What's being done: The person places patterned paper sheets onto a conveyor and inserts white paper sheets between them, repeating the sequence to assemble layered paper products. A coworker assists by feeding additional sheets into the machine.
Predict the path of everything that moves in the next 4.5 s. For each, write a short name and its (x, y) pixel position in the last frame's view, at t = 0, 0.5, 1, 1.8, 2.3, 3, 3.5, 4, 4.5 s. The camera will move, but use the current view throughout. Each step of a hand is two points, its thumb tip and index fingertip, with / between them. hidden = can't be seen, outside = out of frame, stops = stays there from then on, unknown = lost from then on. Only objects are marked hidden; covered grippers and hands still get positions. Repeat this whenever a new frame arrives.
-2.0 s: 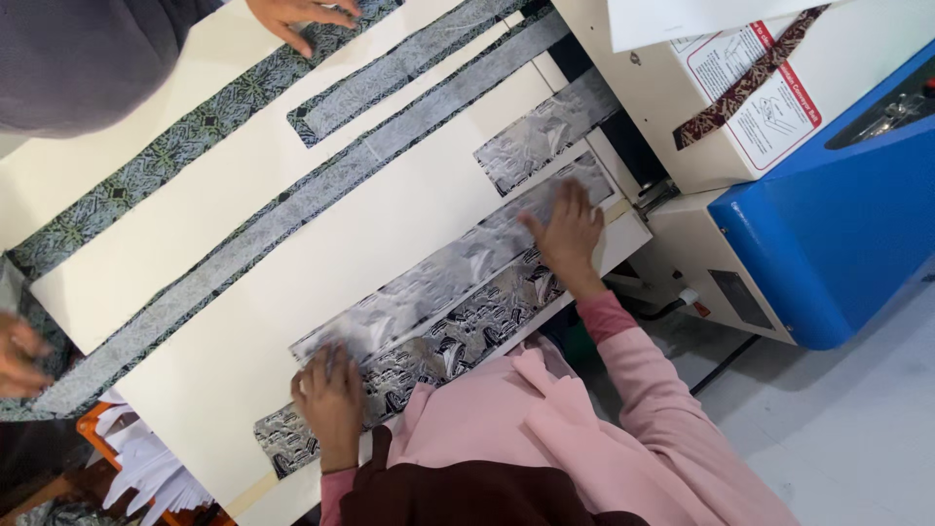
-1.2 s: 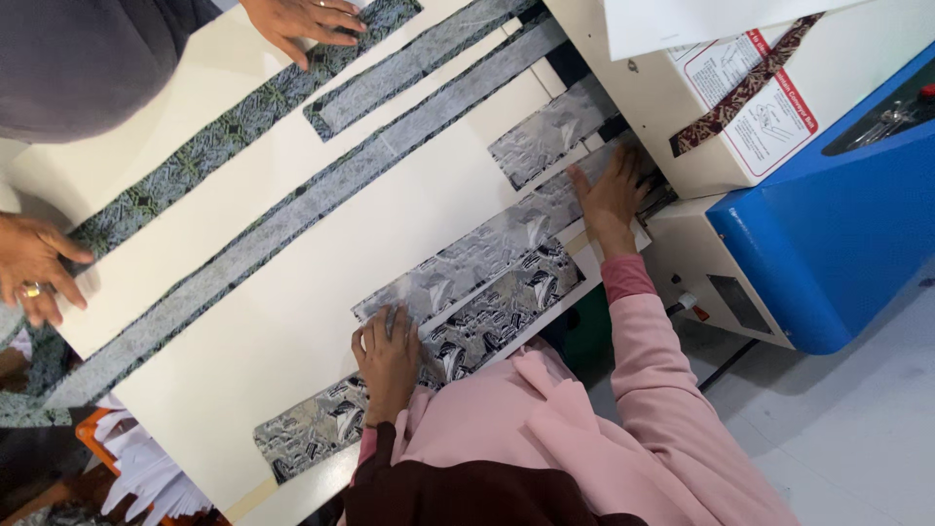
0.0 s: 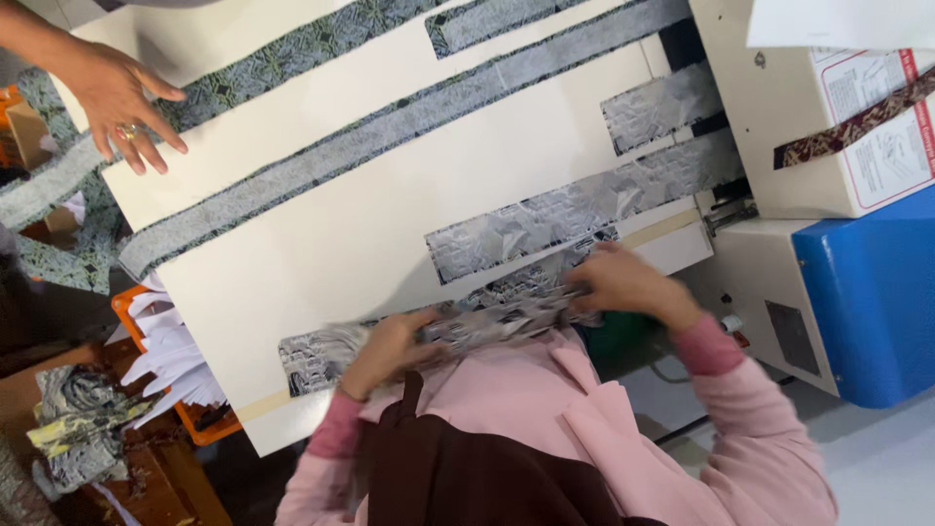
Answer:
black and grey patterned strip: (475, 314) (422, 215) (411, 217) (383, 227) stops
white sheet strip: (844, 23) (844, 23) (844, 23) outside outside (694, 110) (397, 200) (398, 205) (410, 190)
left hand: (446, 349)/(440, 326) (272, 273)/(271, 267) (254, 281)/(213, 269) (379, 221)/(368, 188) (636, 149)/(681, 73) (494, 154)/(499, 132) (228, 281)/(223, 279) (242, 280)/(220, 277) (246, 270)/(229, 272)
right hand: (579, 312)/(580, 293) (583, 134)/(587, 117) (599, 105)/(609, 76) outside outside (904, 115)/(900, 92) (580, 132)/(589, 111) (571, 121)/(595, 86) (567, 106)/(591, 65)

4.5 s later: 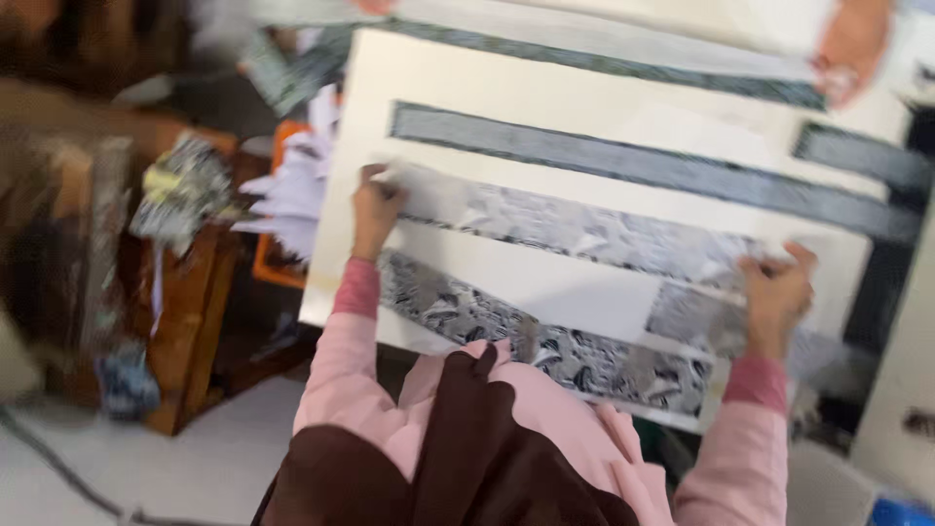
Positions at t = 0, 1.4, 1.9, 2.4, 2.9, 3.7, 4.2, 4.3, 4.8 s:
black and grey patterned strip: (570, 245) (691, 280) (710, 288) stops
white sheet strip: (570, 231) (690, 276) (711, 285) stops
black and grey patterned strip: (544, 348) (544, 348) (544, 348) (544, 348) (565, 373) (530, 308) (550, 340) stops
left hand: (402, 194)/(390, 186) (525, 272)/(530, 244) (559, 289)/(569, 254) (551, 361)/(553, 347) (553, 387)/(559, 381) (364, 251)/(361, 234) (376, 229)/(371, 190) (388, 230)/(388, 192) (384, 216)/(393, 187)
right hand: (741, 263)/(789, 249) (759, 285)/(827, 300) (788, 296)/(857, 317) (660, 384)/(678, 358) (609, 411)/(609, 371) (690, 347)/(714, 338) outside outside outside

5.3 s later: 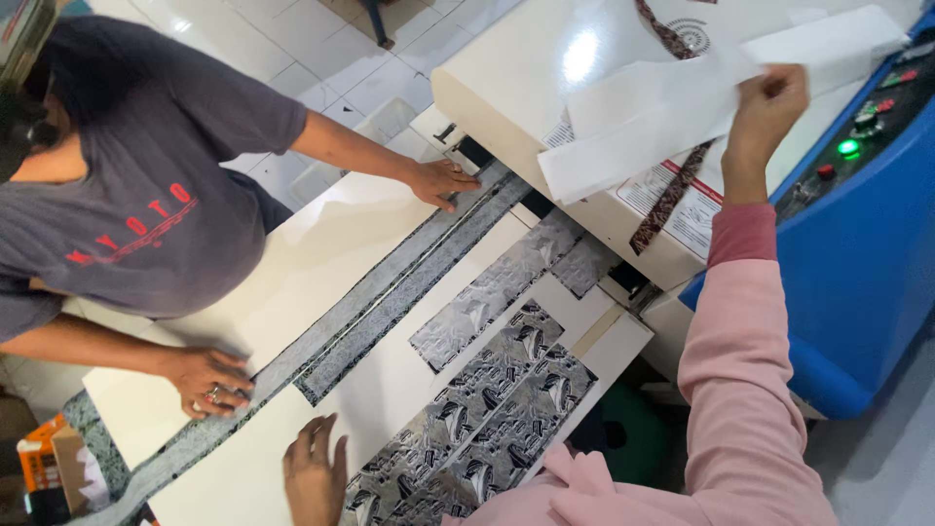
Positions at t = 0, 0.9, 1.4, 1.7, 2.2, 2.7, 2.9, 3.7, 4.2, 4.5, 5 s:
black and grey patterned strip: (453, 409) (453, 409) (453, 409) (453, 409) (453, 409) (453, 409) (453, 409) (370, 444) (459, 377) (466, 366) (427, 384)
white sheet strip: (723, 105) (530, 389) (411, 443) (413, 433) (390, 450) (350, 458) (338, 466) (340, 451) (451, 378) (461, 366) (427, 384)
left hand: (343, 440)/(332, 417) (423, 445)/(415, 432) outside outside outside outside outside outside (428, 484)/(403, 459) (434, 472)/(417, 444) (456, 490)/(443, 475)
right hand: (752, 75)/(758, 78) (565, 397)/(558, 383) (551, 355)/(541, 337) (542, 338)/(549, 305) (531, 333)/(542, 301) (521, 324)/(531, 296) (520, 317)/(529, 289) (504, 356)/(508, 328) (537, 316)/(576, 281) (543, 307)/(585, 272) (532, 333)/(540, 306)

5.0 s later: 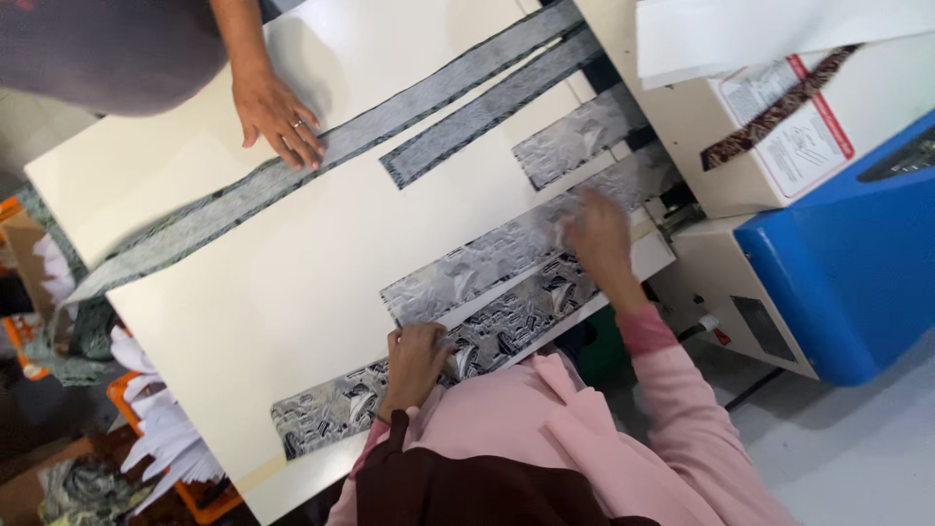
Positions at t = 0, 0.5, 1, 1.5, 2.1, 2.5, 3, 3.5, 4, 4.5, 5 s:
black and grey patterned strip: (460, 348) (456, 343) (448, 326) (375, 262) (374, 250) stops
white sheet strip: (782, 32) (782, 32) (782, 32) (782, 32) (782, 32) (769, 29) (802, 17) (770, 28) (778, 27) (608, 90) (384, 236)
left hand: (453, 345)/(443, 330) (437, 350)/(447, 323) (375, 385)/(378, 375) (231, 338)/(226, 337) (244, 298)/(222, 292) (399, 197)/(391, 173) (618, 72)/(611, 46) (558, 50)/(574, 34) (655, 77)/(665, 70) (378, 173)/(375, 166) (243, 337)/(233, 333)
right hand: (564, 219)/(581, 192) (474, 345)/(454, 321) (548, 277)/(552, 256) (510, 175)/(519, 153) (585, 111)/(596, 85) (604, 72)/(619, 75) (621, 83)/(638, 87) outside (703, 87)/(720, 52) (887, 32)/(896, 21) (534, 142)/(539, 118)

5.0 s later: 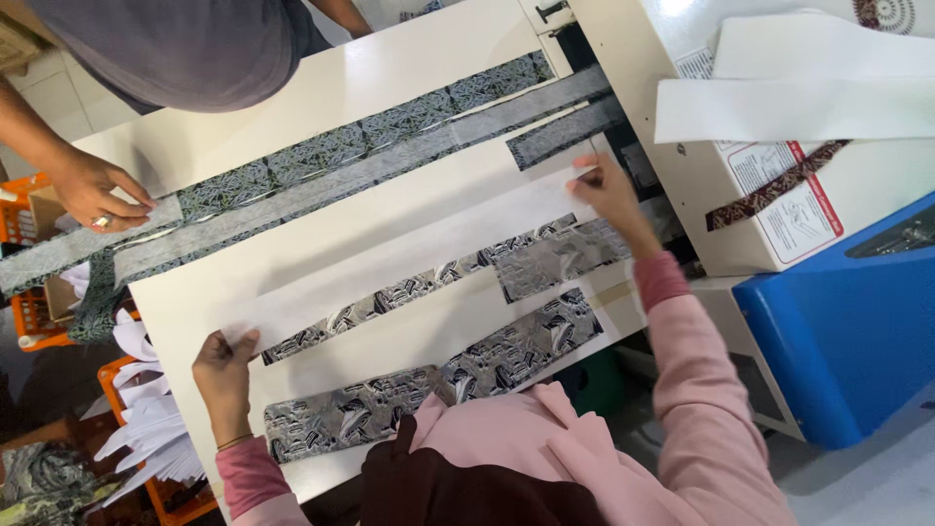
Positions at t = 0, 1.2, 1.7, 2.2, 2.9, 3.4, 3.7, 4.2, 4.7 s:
black and grey patterned strip: (416, 288) (416, 288) (416, 288) (423, 255) (493, 235) (514, 220) stops
white sheet strip: (416, 251) (446, 234) (449, 235) (426, 259) (492, 236) (514, 220) stops
black and grey patterned strip: (438, 383) (438, 383) (438, 383) (438, 383) (438, 383) (438, 383) (468, 363) (448, 371) (378, 351)
left hand: (253, 334)/(243, 328) (290, 311)/(263, 303) (292, 316)/(256, 303) (333, 347)/(310, 329) (425, 308)/(407, 277) (461, 362)/(453, 334) (462, 364)/(455, 361) (392, 411)/(390, 390) (275, 394)/(271, 395)
right hand: (570, 185)/(577, 164) (579, 174)/(598, 148) (579, 174)/(597, 147) (510, 238)/(535, 211) (568, 192)/(615, 171) (564, 249)/(582, 221) (520, 337)/(512, 314) (563, 332)/(565, 310) (516, 278)/(534, 263)

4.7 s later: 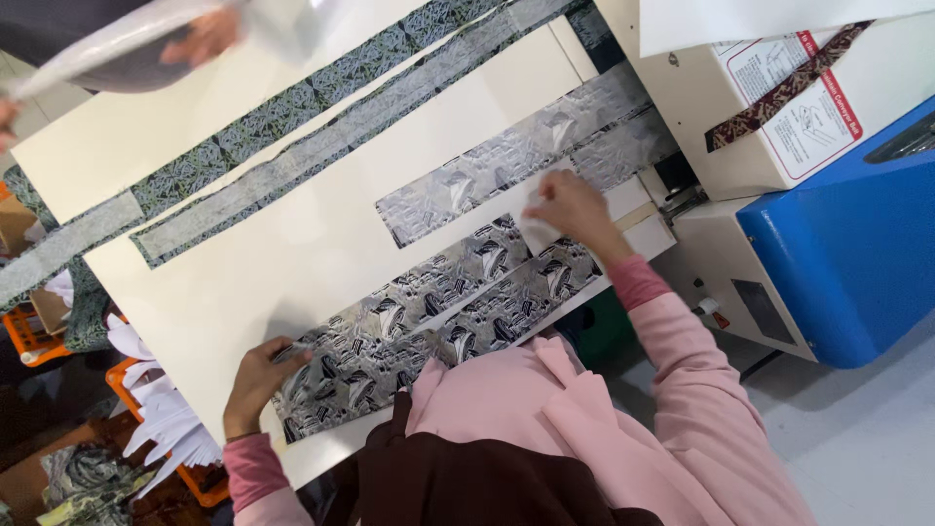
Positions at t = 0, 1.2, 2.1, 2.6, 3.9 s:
black and grey patterned strip: (402, 304) (453, 279) stops
white sheet strip: (782, 20) (782, 20) outside outside (428, 290)
left hand: (310, 356)/(306, 357) (264, 368)/(251, 369) (501, 176)/(507, 149) (714, 46)/outside (280, 359)/(275, 369)
right hand: (527, 215)/(543, 198) (670, 83)/(696, 46) (728, 11)/(744, 5) (774, 12)/outside (586, 203)/(579, 194)

